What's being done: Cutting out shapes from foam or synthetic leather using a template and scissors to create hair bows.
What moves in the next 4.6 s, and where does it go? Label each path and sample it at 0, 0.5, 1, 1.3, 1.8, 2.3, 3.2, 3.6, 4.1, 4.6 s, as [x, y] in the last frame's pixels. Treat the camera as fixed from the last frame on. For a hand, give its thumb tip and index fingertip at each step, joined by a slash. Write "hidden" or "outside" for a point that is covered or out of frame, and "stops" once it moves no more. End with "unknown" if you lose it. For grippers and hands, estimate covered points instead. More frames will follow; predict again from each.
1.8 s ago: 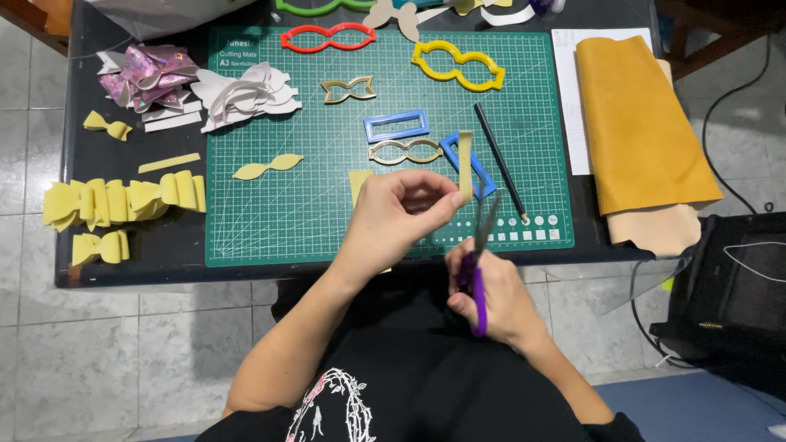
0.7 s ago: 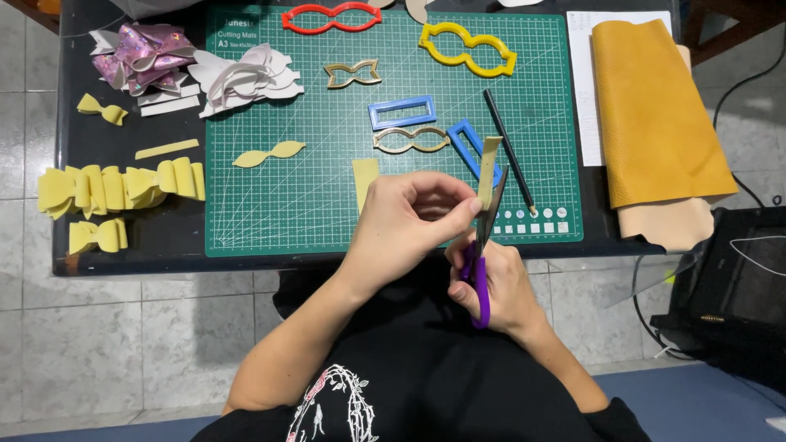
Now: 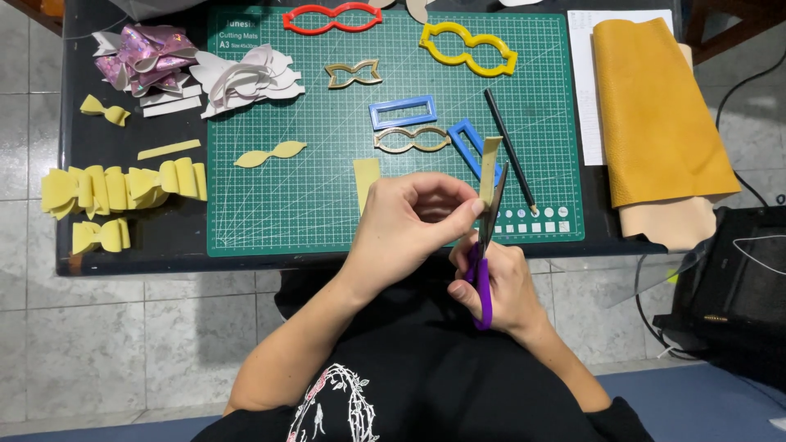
narrow yellow strip: [489, 171] [489, 172] [486, 179] [486, 181] [486, 182] [487, 192] [482, 195] [487, 205] stops
left hand: [481, 209]/[484, 205] [483, 210]/[482, 204] [482, 207]/[483, 203] [482, 208]/[482, 205] [478, 207]/[479, 203] [485, 205]/[485, 202] [478, 194]/[477, 189] [484, 205]/[484, 201] [482, 203]/[483, 200] [477, 188]/[477, 185]

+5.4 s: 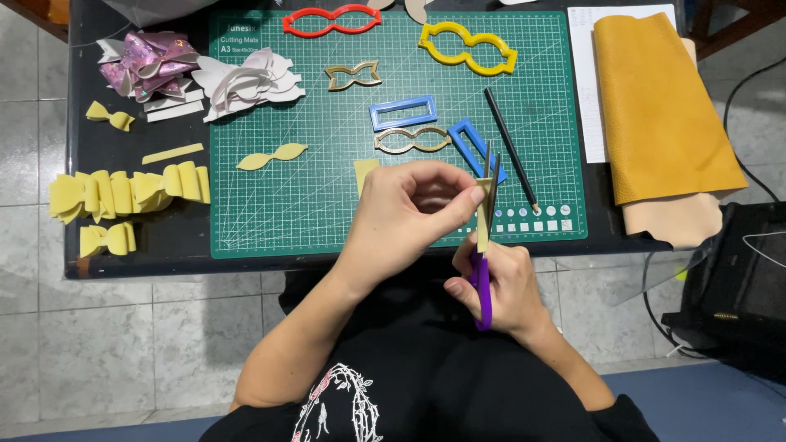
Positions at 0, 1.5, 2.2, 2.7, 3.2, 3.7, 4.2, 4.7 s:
purple-handled scissors: [484, 247] [479, 244] [628, 220] [550, 170] [531, 174] stops
narrow yellow strip: [483, 215] [477, 221] [492, 304] [400, 250] [303, 217] [215, 185] [133, 157] [133, 157]
wide yellow strip: [364, 174] [364, 174] [364, 174] [364, 174] [364, 174] [364, 174] [354, 239] [402, 225]
left hand: [479, 195]/[479, 192] [474, 199]/[476, 197] [506, 283]/[499, 285] [393, 232]/[389, 236] [90, 101]/[74, 102] [162, 119]/[133, 94] [381, 278]/[372, 195] [374, 230]/[364, 183]
right hand: [441, 282]/[463, 274] [442, 268]/[464, 275] [562, 230]/[574, 247] [561, 205]/[565, 168] [563, 184]/[585, 159] [474, 231]/[479, 211] [411, 241]/[396, 240] [461, 204]/[468, 176]

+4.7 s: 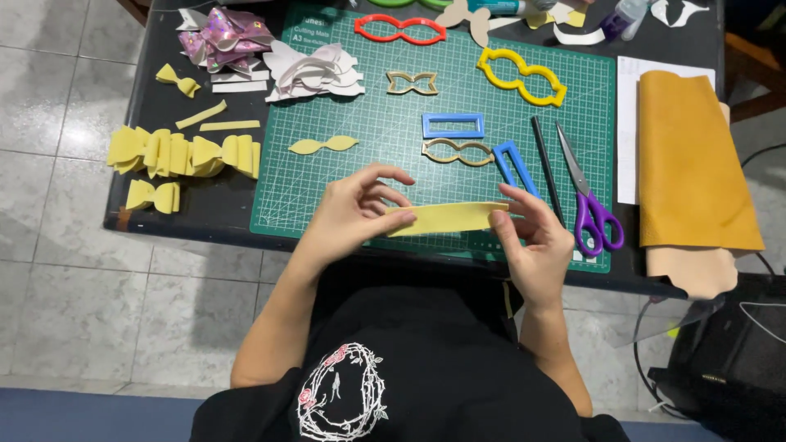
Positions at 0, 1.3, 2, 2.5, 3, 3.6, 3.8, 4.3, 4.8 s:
blue rectangular template: [516, 172] [507, 32] [499, 25] stops
left hand: [414, 222]/[411, 177] [406, 232]/[405, 227] [405, 234]/[404, 233] [217, 165]/[199, 126] [221, 140]/[217, 138] [144, 176]/[147, 129] [141, 155]/[145, 141] [142, 149]/[143, 135] [139, 208]/[126, 177]
right hand: [496, 213]/[507, 188] [518, 56]/[515, 16] [457, 122]/[452, 104] [463, 139]/[455, 105] [466, 140]/[455, 109] [466, 137]/[455, 107] [468, 138]/[457, 108] [468, 138]/[458, 110] [473, 140]/[464, 106]

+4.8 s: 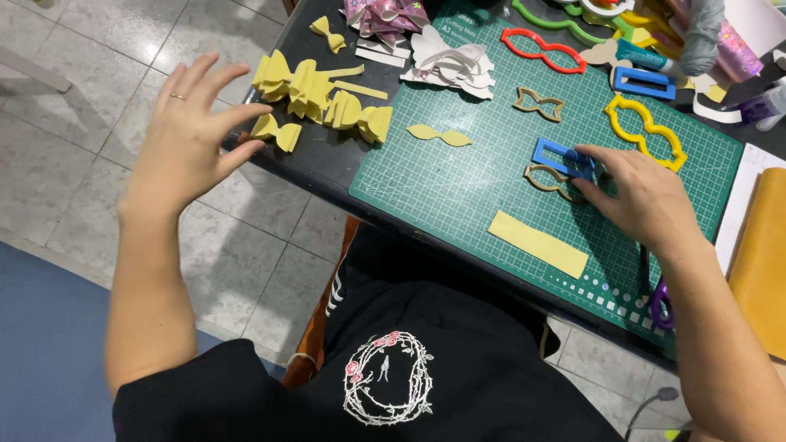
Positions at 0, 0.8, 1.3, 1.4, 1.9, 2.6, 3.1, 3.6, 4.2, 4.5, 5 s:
wide yellow strip: [538, 244] [538, 244] [538, 244] [538, 244] [545, 254] [567, 270] stops
blue rectangular template: [562, 158] [563, 155] [574, 157] [577, 160] [586, 164] [602, 261] [603, 265] stops
left hand: [261, 145]/[264, 113] [271, 142]/[269, 105] [398, 216]/[403, 189] [436, 240]/[447, 221] [509, 298]/[528, 254] [554, 273]/[568, 235] [552, 274]/[557, 242] [551, 273]/[556, 242] [553, 271]/[554, 244] [553, 272]/[554, 245] [556, 271]/[559, 249]
right hand: [577, 185]/[578, 150] [586, 185]/[579, 142] [590, 181]/[589, 148] [592, 180]/[592, 148] [579, 185]/[588, 154] [569, 282]/[601, 257] [576, 285]/[611, 259] [575, 284]/[610, 263] [577, 285]/[609, 263] [575, 285]/[608, 265] [645, 262]/[670, 256]

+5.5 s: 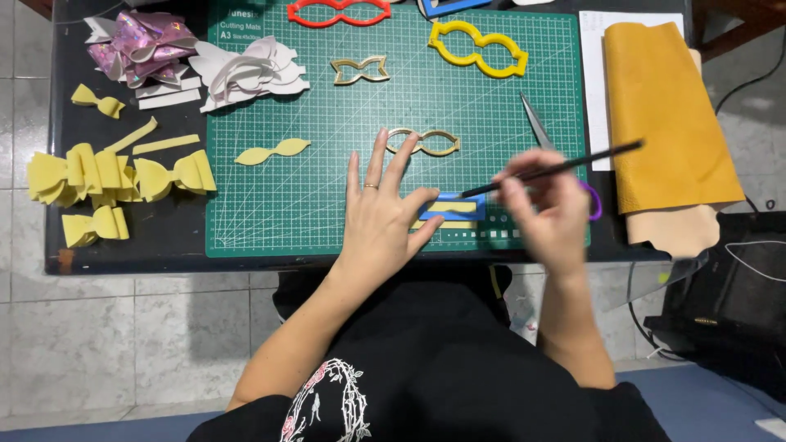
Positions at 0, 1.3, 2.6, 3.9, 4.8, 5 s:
blue rectangular template: [452, 206] [453, 206] [414, 215] [469, 187] [457, 215] [457, 215]
black pencil: [553, 169] [537, 220] [513, 208] [548, 193] [537, 206] [538, 207]
left hand: [441, 217]/[434, 196] [442, 218]/[434, 195] [406, 227]/[396, 198] [412, 228]/[394, 178] [443, 228]/[438, 200] [443, 228]/[438, 201]
right hand: [503, 180]/[511, 168] [496, 199]/[511, 212] [468, 205]/[465, 188] [484, 206]/[497, 176] [477, 227]/[483, 198] [478, 227]/[484, 198]

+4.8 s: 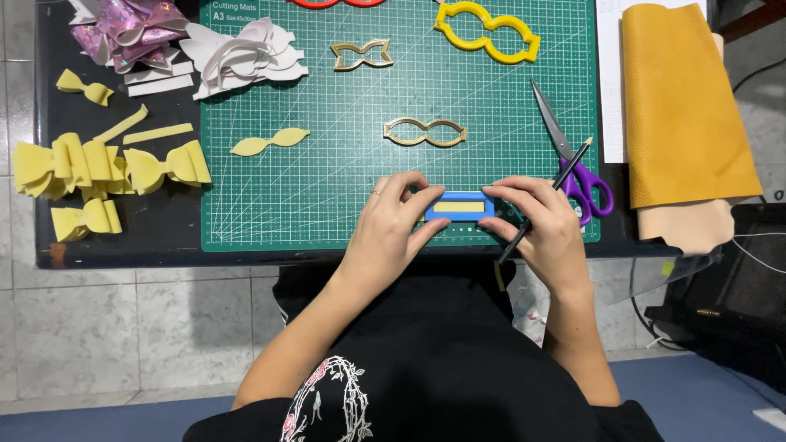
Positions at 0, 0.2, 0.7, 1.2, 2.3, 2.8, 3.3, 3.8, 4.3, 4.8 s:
black pencil: [545, 200] [546, 201] [545, 200] [568, 239] [561, 186] [555, 191] [526, 206] [554, 217] [523, 206] [538, 194]
right hand: [481, 219]/[487, 188] [481, 219]/[488, 188] [481, 219]/[488, 190] [546, 223]/[524, 180] [530, 177]/[539, 178] [502, 188]/[531, 188] [468, 201]/[496, 201] [503, 196]/[521, 209] [476, 198]/[493, 207] [493, 202]/[500, 173]

